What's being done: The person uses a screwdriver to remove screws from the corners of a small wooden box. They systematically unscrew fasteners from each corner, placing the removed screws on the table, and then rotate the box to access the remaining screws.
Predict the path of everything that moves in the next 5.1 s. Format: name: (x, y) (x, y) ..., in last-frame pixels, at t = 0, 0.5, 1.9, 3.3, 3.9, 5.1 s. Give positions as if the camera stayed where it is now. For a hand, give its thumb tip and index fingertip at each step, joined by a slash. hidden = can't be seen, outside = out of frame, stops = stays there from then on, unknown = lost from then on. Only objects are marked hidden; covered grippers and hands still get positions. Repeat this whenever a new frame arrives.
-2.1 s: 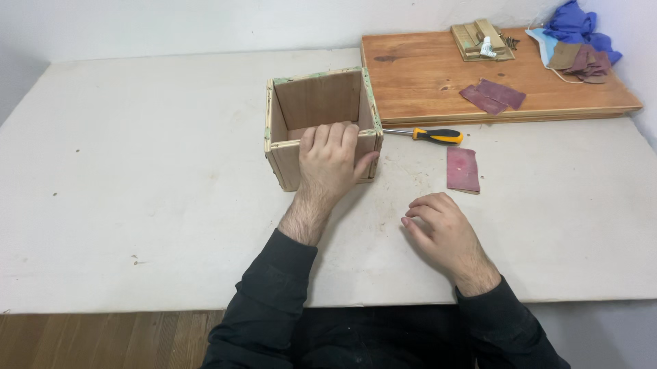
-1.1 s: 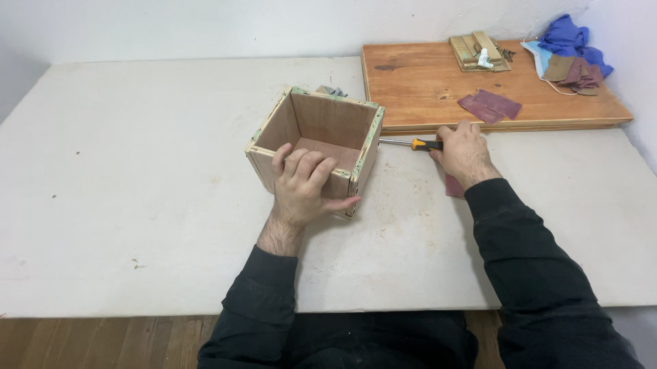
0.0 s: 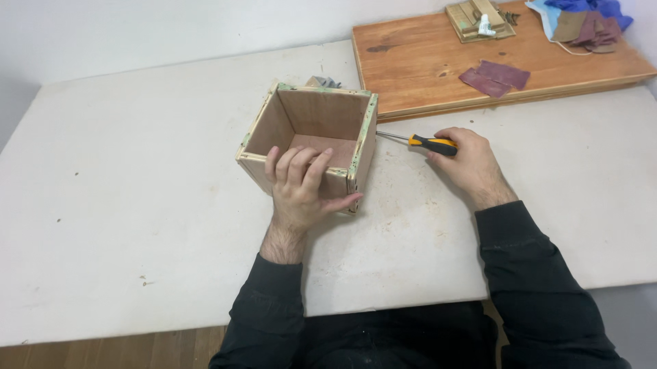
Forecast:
yellow and black screwdriver: (419, 141) (420, 141) (420, 144) (417, 144) (427, 140) (453, 128)
left hand: (360, 194)/(330, 153) (361, 199)/(323, 152) (362, 201)/(321, 166) (340, 195)/(283, 167) (288, 166)/(261, 159) (349, 209)/(304, 180)
right hand: (431, 154)/(437, 135) (432, 152)/(440, 133) (432, 157)/(439, 137) (427, 158)/(434, 149) (436, 144)/(445, 139) (468, 137)/(471, 136)

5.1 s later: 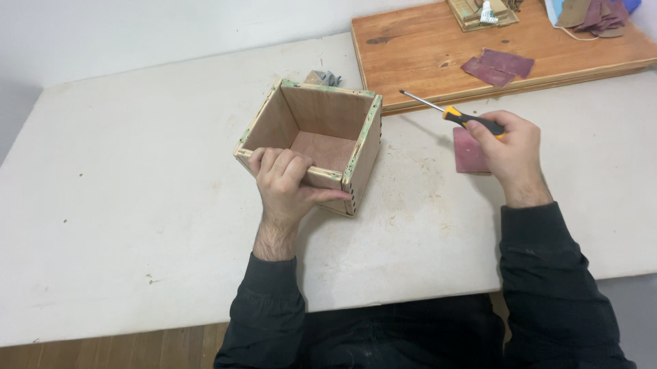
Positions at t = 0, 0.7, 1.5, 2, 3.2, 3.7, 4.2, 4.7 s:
yellow and black screwdriver: (456, 116) (432, 201) (433, 203) (437, 193) (443, 189) (443, 183) (442, 191) (441, 197)
black screw: hidden (351, 185) (355, 183) (358, 182) (362, 176) stops
left hand: (354, 201)/(307, 174) (351, 200)/(308, 172) (356, 198)/(313, 168) (358, 195)/(314, 167) (364, 189)/(319, 164) stops
right hand: (471, 124)/(475, 123) (460, 211)/(463, 201) (460, 199)/(473, 231) (456, 217)/(460, 188) (447, 196)/(479, 194) (446, 188)/(465, 184) (444, 201)/(462, 198) (439, 210)/(458, 195)

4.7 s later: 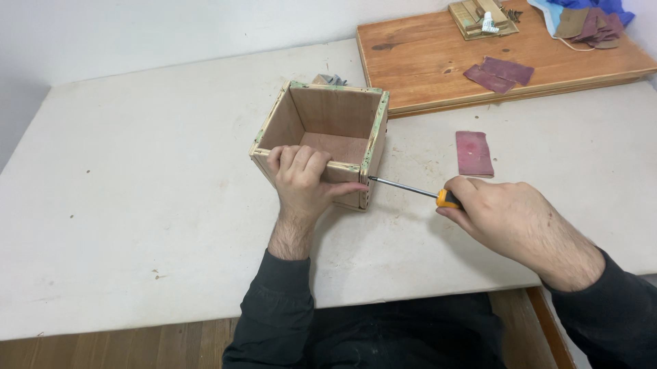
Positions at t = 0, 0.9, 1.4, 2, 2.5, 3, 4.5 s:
yellow and black screwdriver: (446, 199) (449, 189) (449, 189) (450, 186) (451, 187) stops
right hand: (443, 211)/(462, 197) (456, 189)/(462, 185) (454, 196)/(460, 183) (449, 195)/(457, 182) (452, 196)/(455, 181) (449, 195)/(454, 182) (458, 188)/(482, 194)

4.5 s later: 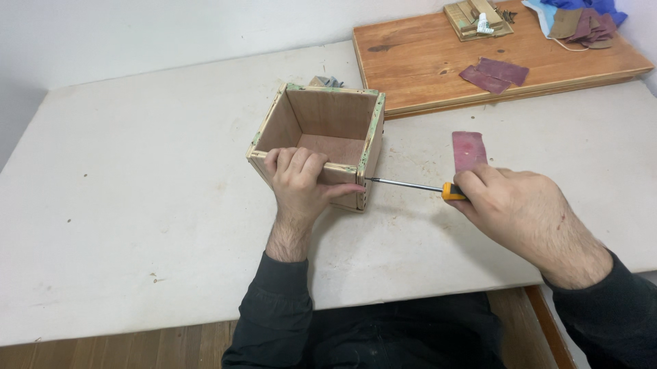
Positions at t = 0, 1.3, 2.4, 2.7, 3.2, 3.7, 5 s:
yellow and black screwdriver: (451, 192) (450, 194) (466, 185) (452, 195) (447, 197) (458, 198) (458, 198)
black screw: (369, 179) (369, 179) (368, 181) (368, 181) (368, 181) (370, 181) (440, 136)
right hand: (455, 189)/(479, 194) (476, 209)/(474, 187) (493, 203)/(481, 189) (470, 212)/(471, 195) (462, 210)/(465, 197) (375, 181)/(374, 181) (446, 137)/(448, 133)

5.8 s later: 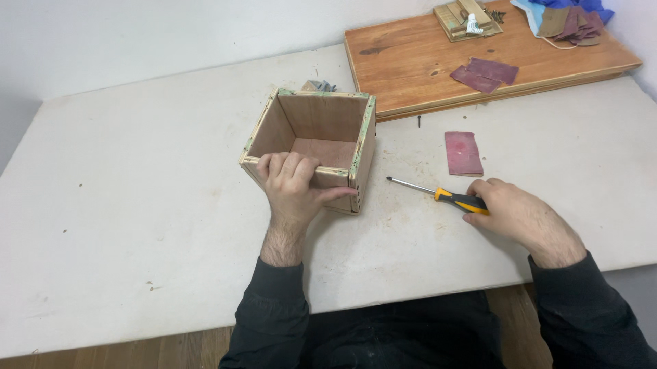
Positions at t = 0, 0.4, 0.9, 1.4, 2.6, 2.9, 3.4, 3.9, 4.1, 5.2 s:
yellow and black screwdriver: (445, 196) (444, 198) (431, 204) (429, 203) (431, 202) (431, 198) (427, 202) (428, 206) stops
right hand: (467, 218)/(473, 198) (470, 210)/(469, 198) (460, 215)/(458, 203) (465, 194)/(450, 211) (460, 192)/(443, 209) (454, 196)/(445, 201) (450, 208)/(437, 206) (440, 221)/(448, 201) (442, 222)/(439, 206) (444, 216)/(436, 231)

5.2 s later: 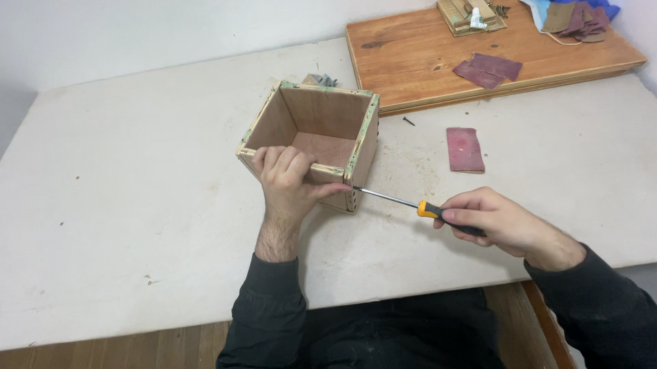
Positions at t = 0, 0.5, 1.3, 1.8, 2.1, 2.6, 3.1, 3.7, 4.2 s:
yellow and black screwdriver: (427, 210) (428, 207) (426, 215) (413, 231) (432, 209) stops
right hand: (443, 215)/(435, 230) (445, 222)/(435, 214) (444, 217)/(425, 230) (426, 240)/(423, 222) (447, 223)/(439, 204) (445, 227)/(436, 214) (444, 213)/(444, 202) (442, 218)/(442, 202) (445, 211)/(430, 228)

